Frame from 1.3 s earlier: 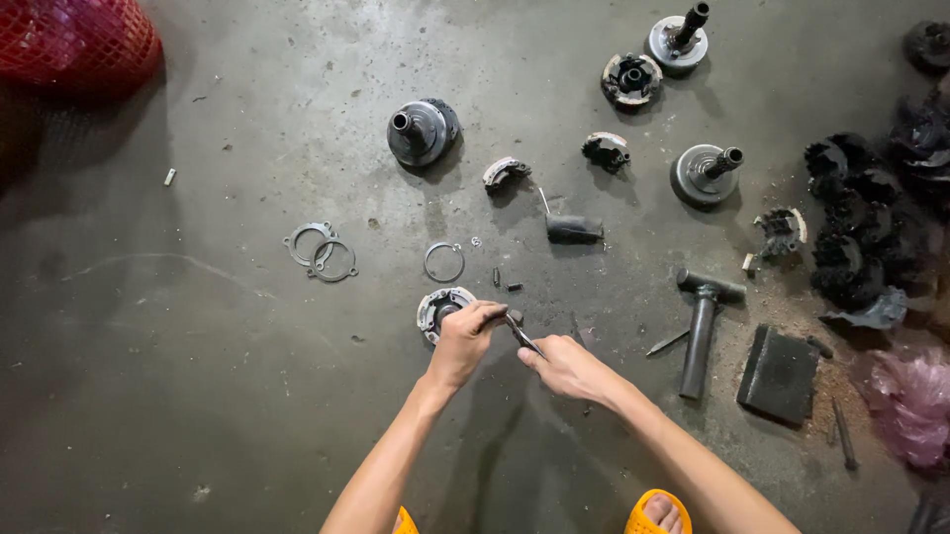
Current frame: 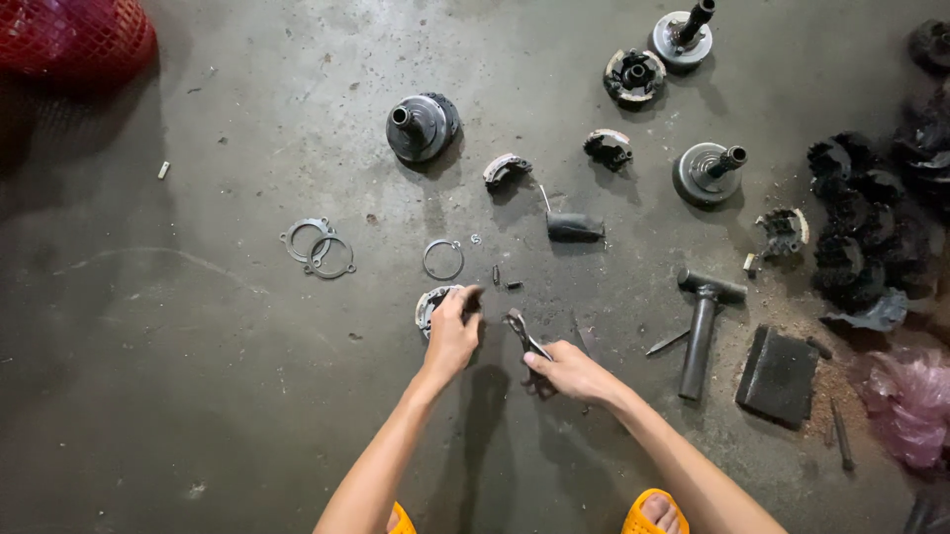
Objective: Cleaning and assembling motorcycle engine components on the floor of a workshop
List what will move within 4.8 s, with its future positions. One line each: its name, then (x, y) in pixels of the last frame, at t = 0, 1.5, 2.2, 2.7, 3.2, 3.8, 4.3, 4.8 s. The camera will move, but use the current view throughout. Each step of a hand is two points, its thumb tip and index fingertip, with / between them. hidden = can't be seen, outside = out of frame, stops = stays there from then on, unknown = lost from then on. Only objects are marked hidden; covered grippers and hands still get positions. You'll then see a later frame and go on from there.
metal pliers: (530, 341) (525, 343) (524, 345) (526, 344) (525, 344) (525, 343) (544, 319) (543, 325)
small dark coil spring: (475, 298) (503, 317) (505, 317) (506, 315) (506, 317) (507, 315) (524, 273) (513, 256)
left hand: (481, 314)/(484, 291) (500, 320)/(512, 312) (500, 318)/(515, 315) (504, 315)/(517, 313) (504, 320)/(516, 316) (504, 318)/(517, 315) (520, 284)/(526, 277) (499, 280)/(483, 262)
right hand: (526, 359)/(538, 384) (526, 358)/(541, 381) (519, 363)/(529, 384) (522, 355)/(537, 380) (523, 357)/(536, 382) (525, 359)/(532, 379) (536, 334)/(547, 357) (534, 338)/(532, 362)

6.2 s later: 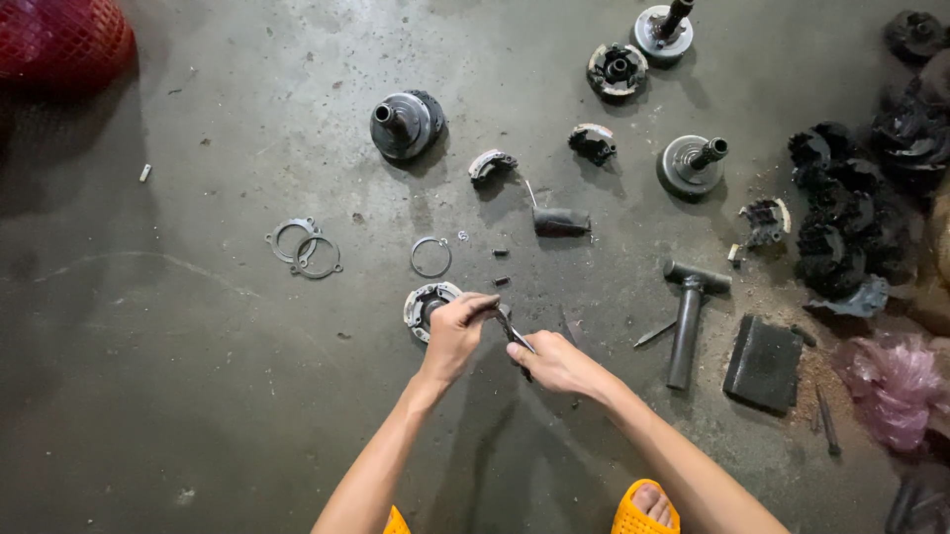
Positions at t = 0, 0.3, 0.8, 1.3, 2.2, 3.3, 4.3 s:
small dark coil spring: (494, 309) (496, 311) (498, 309) (500, 307) (468, 286) (492, 302) (498, 308)
left hand: (492, 307)/(501, 300) (496, 313)/(506, 306) (492, 314)/(507, 309) (493, 311)/(507, 307) (469, 298)/(478, 280) (495, 309)/(494, 290) (497, 314)/(509, 307)

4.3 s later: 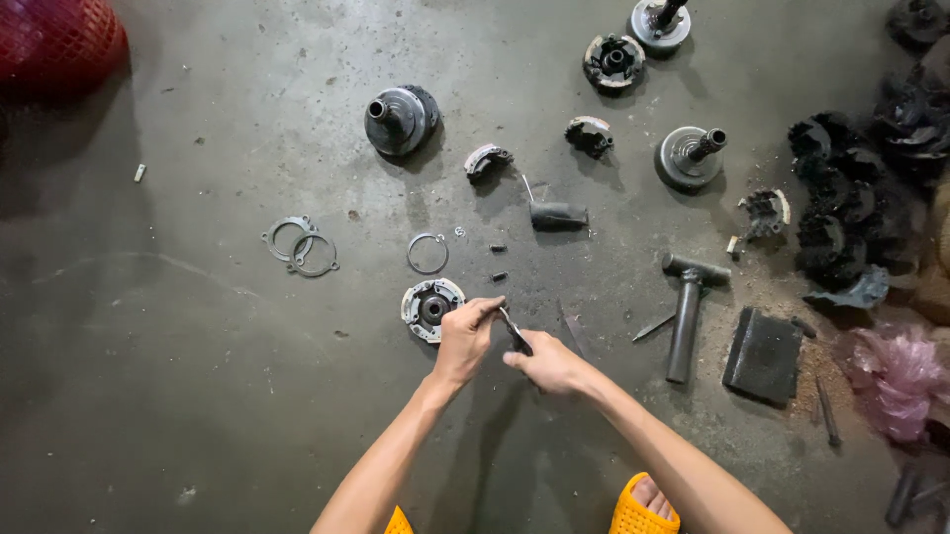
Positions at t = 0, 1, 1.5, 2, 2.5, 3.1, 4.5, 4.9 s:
metal pliers: (515, 334) (539, 305) (511, 314) (486, 307) (492, 322) (450, 302) (517, 334) (506, 291)
small dark coil spring: (496, 306) (509, 324) (489, 342) (425, 329) hidden hidden hidden hidden
small dark coil spring: (499, 276) (499, 276) (499, 276) (499, 276) (499, 276) (499, 276) (480, 327) (451, 320)
left hand: (496, 311)/(508, 305) (511, 324)/(508, 318) (482, 350)/(487, 340) (424, 338)/(420, 335) (452, 318)/(449, 315) (452, 317)/(448, 311) (470, 335)/(475, 328) (451, 322)/(449, 320)
right hand: (504, 360)/(515, 366) (514, 332)/(522, 329) (502, 339)/(507, 339) (480, 322)/(482, 317) (482, 326)/(478, 321) (439, 293)/(444, 298) (487, 319)/(502, 335) (495, 276)/(497, 298)

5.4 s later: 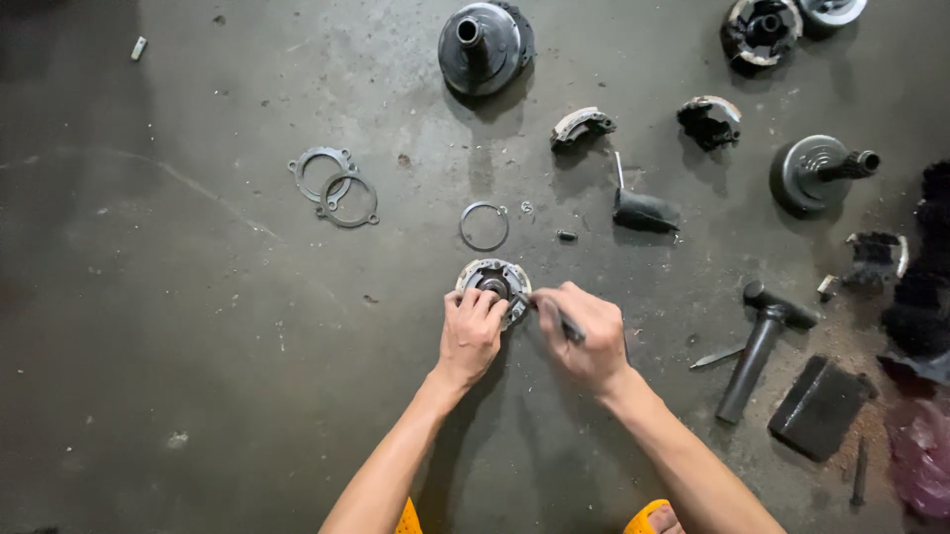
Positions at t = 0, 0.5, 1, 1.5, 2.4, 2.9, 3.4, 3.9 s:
metal pliers: (561, 319) (559, 281) (596, 347) (587, 307) (605, 309) (558, 300) (590, 287) (657, 284)
round clutch shoe assembly: (493, 292) (497, 295) (515, 284) (515, 284) (520, 283) (518, 280) (521, 283) (522, 288)
small dark coil spring: (567, 236) (567, 236) (567, 236) (491, 286) (531, 298) hidden hidden hidden
left hand: (502, 312)/(508, 308) (492, 330)/(462, 297) (546, 252)/(546, 227) (496, 295)/(492, 289) (531, 305)/(531, 301) (527, 303)/(532, 299) (531, 309)/(534, 297) (511, 340)/(502, 260)
right hand: (544, 300)/(529, 303) (543, 275)/(550, 282) (592, 331)/(578, 324) (581, 298)/(570, 292) (602, 293)/(596, 323) (547, 291)/(550, 291) (568, 267)/(578, 289) (625, 342)/(645, 341)

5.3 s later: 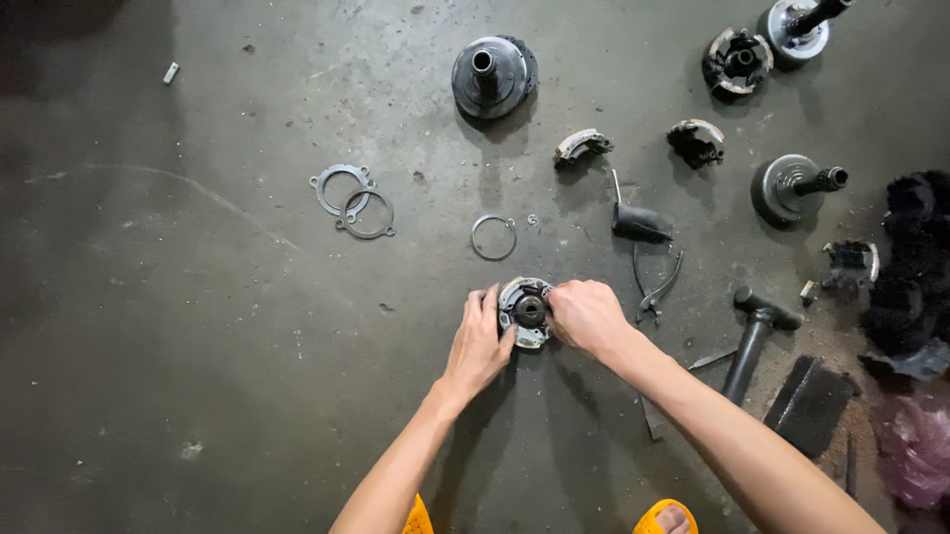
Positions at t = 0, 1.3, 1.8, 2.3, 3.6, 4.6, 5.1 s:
thin metal hook tool: (546, 304) (536, 328) (534, 327) (530, 336) hidden (549, 313) (536, 328)
left hand: (513, 332)/(497, 286) (512, 324)/(504, 285) (513, 325)/(504, 286) (511, 327)/(510, 288) (509, 321)/(512, 305) (525, 342)/(504, 304) (517, 323)/(510, 291)
right hand: (554, 318)/(569, 318) (549, 345)/(549, 343) (546, 341)/(548, 341) (539, 355)/(534, 358) (521, 316)/(521, 303) (557, 315)/(563, 315) (546, 340)/(547, 343)

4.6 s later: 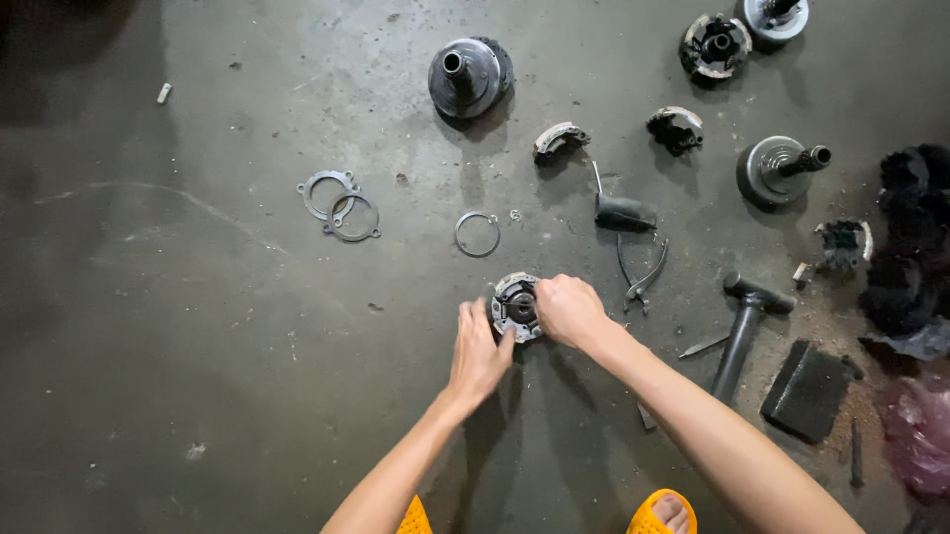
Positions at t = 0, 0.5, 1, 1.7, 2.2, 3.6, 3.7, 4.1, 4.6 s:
thin metal hook tool: (531, 304) (521, 320) (522, 323) (522, 320) (521, 324) (532, 304) (533, 306) (528, 317) (525, 317)
left hand: (513, 334)/(492, 298) (506, 316)/(498, 285) stops
right hand: (544, 307)/(551, 307) (535, 332)/(537, 335) (531, 340)/(530, 348) (534, 337)/(533, 339) (528, 333)/(525, 339) (552, 309)/(562, 312) (551, 311)/(561, 313) (542, 328)/(543, 332) (537, 331)/(535, 333)

